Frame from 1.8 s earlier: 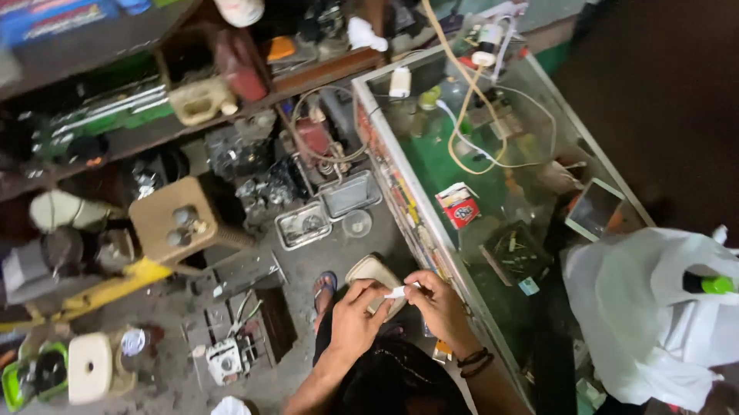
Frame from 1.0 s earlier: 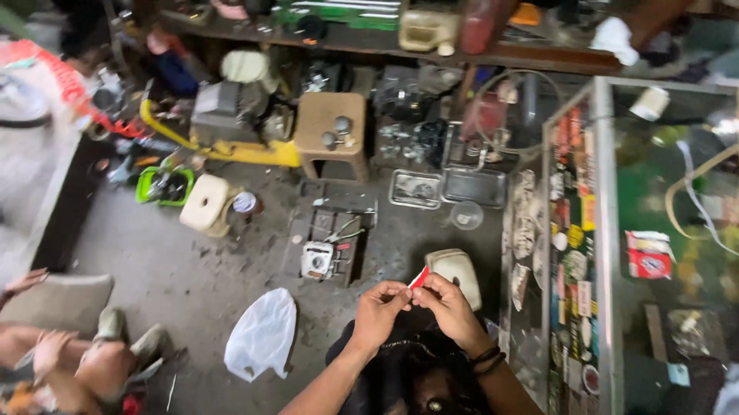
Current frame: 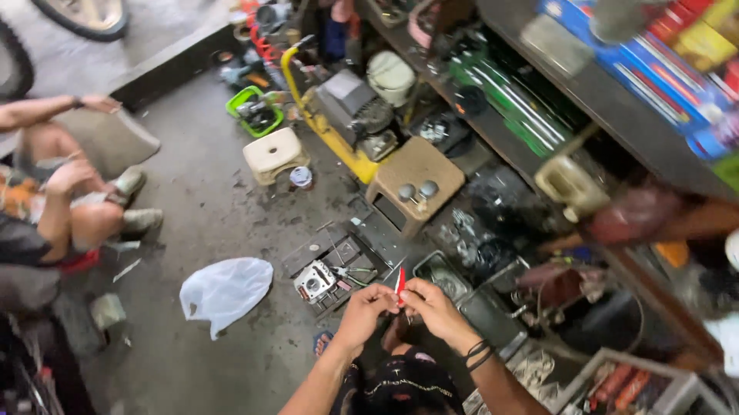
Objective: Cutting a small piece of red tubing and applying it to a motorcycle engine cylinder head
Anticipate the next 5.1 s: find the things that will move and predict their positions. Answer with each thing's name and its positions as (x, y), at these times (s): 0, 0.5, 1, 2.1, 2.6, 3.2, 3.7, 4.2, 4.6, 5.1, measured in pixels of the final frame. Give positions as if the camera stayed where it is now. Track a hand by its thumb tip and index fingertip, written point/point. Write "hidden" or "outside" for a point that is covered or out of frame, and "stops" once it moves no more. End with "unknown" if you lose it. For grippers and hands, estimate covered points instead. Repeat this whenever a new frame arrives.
red and white piece of card: (400, 285) (337, 304) (333, 295) (363, 344) (364, 353) stops
left hand: (389, 300)/(397, 298) (336, 321)/(344, 320) (339, 308)/(340, 306) (365, 348)/(365, 346) (364, 356)/(365, 353) stops
right hand: (405, 297)/(400, 296) (348, 313)/(343, 310) (342, 299)/(337, 293) (373, 348)/(369, 343) (373, 356)/(369, 354) stops

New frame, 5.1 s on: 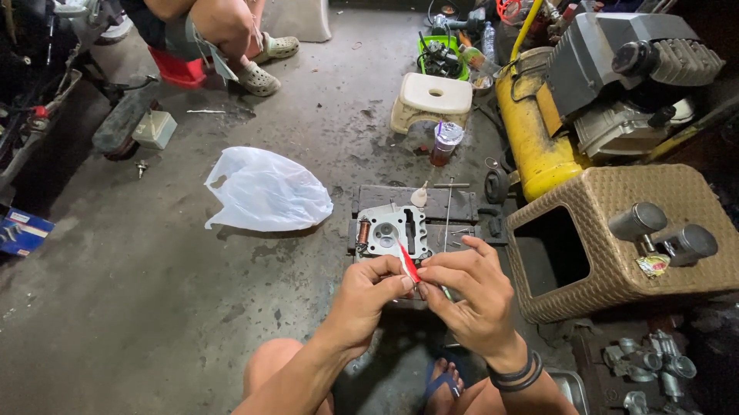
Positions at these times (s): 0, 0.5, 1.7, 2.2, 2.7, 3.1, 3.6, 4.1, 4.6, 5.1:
red and white piece of card: (410, 265) (422, 272) (422, 290) (428, 300) (428, 308) (431, 298) (430, 278) (431, 280) (431, 285) (430, 287)
left hand: (407, 285)/(411, 283) (418, 293)/(421, 277) (418, 299)/(415, 291) (415, 305)/(416, 295) (411, 302)/(414, 297) (425, 303)/(429, 271) (429, 297)/(424, 273) (425, 295)/(424, 280) (422, 296)/(419, 289) (421, 291)/(419, 290)
right hand: (421, 286)/(422, 277) (435, 282)/(437, 276) (430, 296)/(431, 290) (434, 301)/(451, 286) (430, 304)/(448, 292) (440, 283)/(444, 268) (443, 292)/(437, 285) (439, 292)/(436, 289) (437, 297)/(437, 291) (435, 300)/(437, 295)

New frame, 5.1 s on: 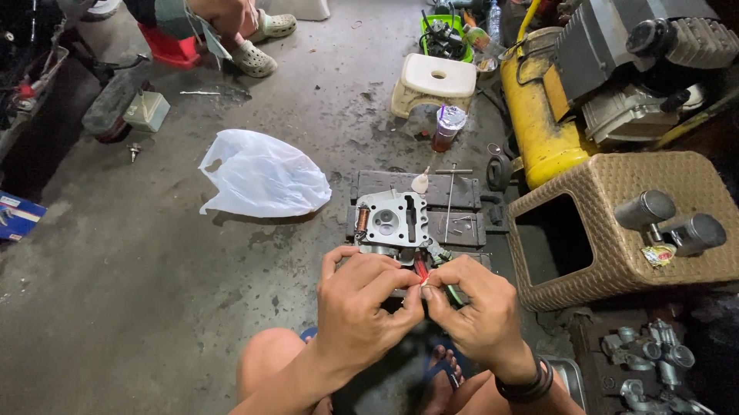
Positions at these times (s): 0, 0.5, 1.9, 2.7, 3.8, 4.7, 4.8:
red and white piece of card: (424, 279) (432, 278) (429, 274) (427, 262) (410, 264) (414, 274) (411, 265)
left hand: (415, 284)/(413, 283) (409, 278)/(417, 261) (402, 292)/(401, 269) (420, 298)/(419, 273) (403, 273)/(404, 257) (420, 281)/(421, 272) (411, 276)/(411, 258)
right hand: (428, 292)/(431, 287) (452, 277)/(447, 273) (452, 276)/(452, 262) (431, 287)/(431, 275) (443, 270)/(441, 261) (442, 279)/(442, 269) (443, 280)/(441, 272)

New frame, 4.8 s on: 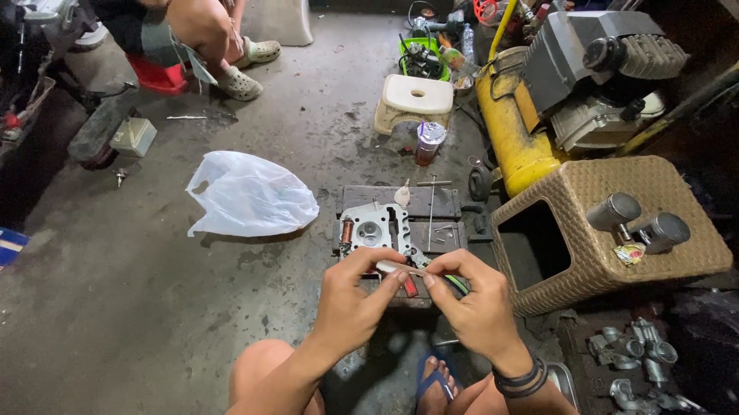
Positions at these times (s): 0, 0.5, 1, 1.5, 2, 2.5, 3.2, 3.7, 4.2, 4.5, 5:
red and white piece of card: (401, 269) (412, 267) (409, 267) (418, 283) (414, 296) (421, 302) (423, 301) (421, 303) (426, 302) (426, 289) (428, 291)
left hand: (401, 278)/(400, 261) (401, 279)/(386, 251) (413, 288)/(414, 275) (405, 293)/(403, 287) (408, 292)/(410, 286) (414, 298)/(414, 291) (418, 295)/(417, 286) (412, 299)/(414, 296) (414, 303)/(416, 296) (414, 291)/(416, 282) (416, 294)/(418, 288)

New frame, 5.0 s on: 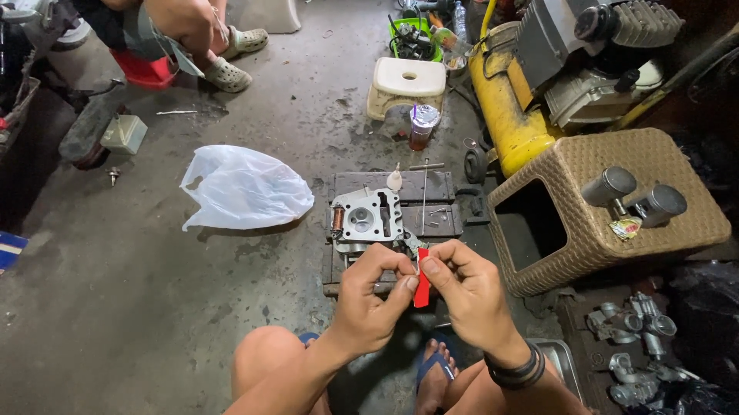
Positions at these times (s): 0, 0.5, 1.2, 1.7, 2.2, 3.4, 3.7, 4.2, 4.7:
red and white piece of card: (423, 278) (426, 272) (426, 268) (424, 263) (426, 263) (438, 252) (452, 233) (443, 231) hidden
thin white paper strip: hidden hidden hidden hidden hidden (413, 265) (385, 247) (332, 235) (323, 239)
left hand: (410, 282)/(412, 275) (415, 277)/(414, 274) (414, 276)/(410, 263) (410, 277)/(411, 272) (413, 283)/(411, 274) (419, 283)/(416, 277) (390, 262)/(385, 263) (331, 250)/(333, 255) (320, 252)/(317, 264)
right hand: (429, 267)/(423, 267) (431, 263)/(427, 264) (432, 258)/(429, 258) (428, 264)/(424, 262) (430, 262)/(423, 261) (440, 252)/(438, 252) (458, 232)/(457, 233) (456, 239)/(451, 231) (448, 232)/(450, 227)

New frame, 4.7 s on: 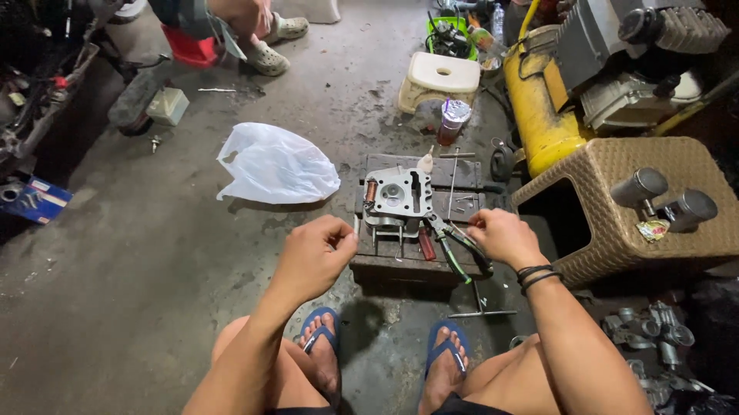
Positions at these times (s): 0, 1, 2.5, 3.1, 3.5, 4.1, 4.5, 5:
thin white paper strip: (357, 227) (410, 202) (427, 201) (416, 204) (416, 204) stops
amber lighter: (371, 193) (367, 199) (397, 203) (387, 201) stops
left hand: (353, 239)/(348, 250) (363, 194)/(346, 197) (405, 223)/(392, 195) (403, 222)/(393, 194) (411, 223)/(394, 198) (414, 224)/(394, 199) (412, 233)/(392, 203) (412, 233)/(390, 205)
right hand: (471, 233)/(473, 228) (426, 197)/(423, 200) (446, 200)/(450, 192) (437, 203)/(442, 199) (433, 205)/(438, 201) (429, 206)/(436, 202) (427, 212)/(433, 206) (428, 212)/(434, 206)

